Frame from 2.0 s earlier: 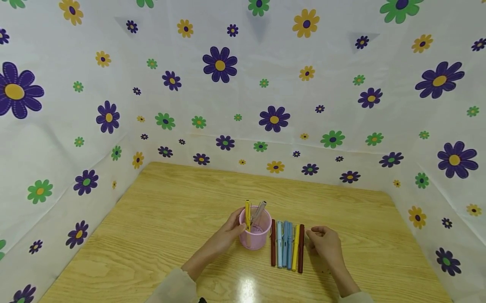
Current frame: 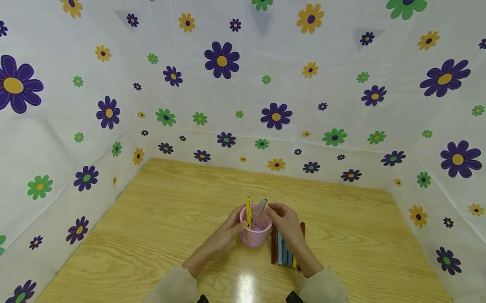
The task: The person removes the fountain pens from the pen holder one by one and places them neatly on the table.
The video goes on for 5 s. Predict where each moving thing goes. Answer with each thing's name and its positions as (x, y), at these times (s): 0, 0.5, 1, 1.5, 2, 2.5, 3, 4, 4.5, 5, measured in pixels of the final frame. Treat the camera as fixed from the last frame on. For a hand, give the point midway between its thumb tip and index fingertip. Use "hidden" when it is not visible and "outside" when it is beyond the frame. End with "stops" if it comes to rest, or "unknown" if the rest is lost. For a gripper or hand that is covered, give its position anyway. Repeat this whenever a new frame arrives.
grey fountain pen: (257, 213) (258, 213) (264, 209) (274, 202) (286, 199) (293, 205) (299, 211) (310, 222) (314, 231) (314, 241)
right hand: (267, 205) (258, 205) (267, 196) (281, 187) (292, 182) (300, 185) (305, 188) (314, 197) (315, 205) (314, 215)

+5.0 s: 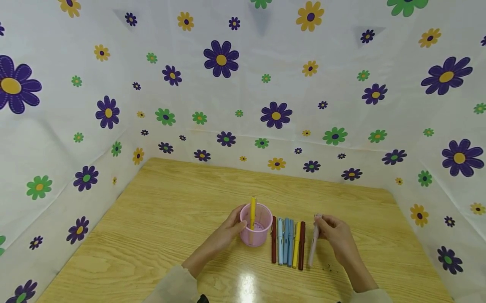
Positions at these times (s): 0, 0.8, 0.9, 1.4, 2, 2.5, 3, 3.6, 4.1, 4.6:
grey fountain pen: (314, 242) (314, 252) (314, 252) (311, 253) (309, 247) stops
right hand: (315, 214) (313, 223) (312, 224) (311, 225) (313, 221) (304, 207) (284, 201) (264, 198) (254, 200) (257, 197)

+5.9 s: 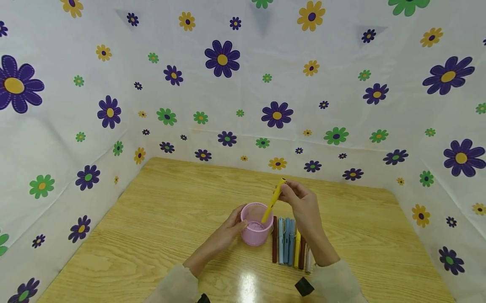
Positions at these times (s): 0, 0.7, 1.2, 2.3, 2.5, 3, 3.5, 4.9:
yellow fountain pen: (273, 201) (283, 201) (294, 205) (325, 217) (328, 220) (333, 230) (331, 238) (322, 251)
right hand: (281, 183) (293, 182) (303, 184) (330, 194) (331, 198) (337, 206) (335, 213) (323, 227)

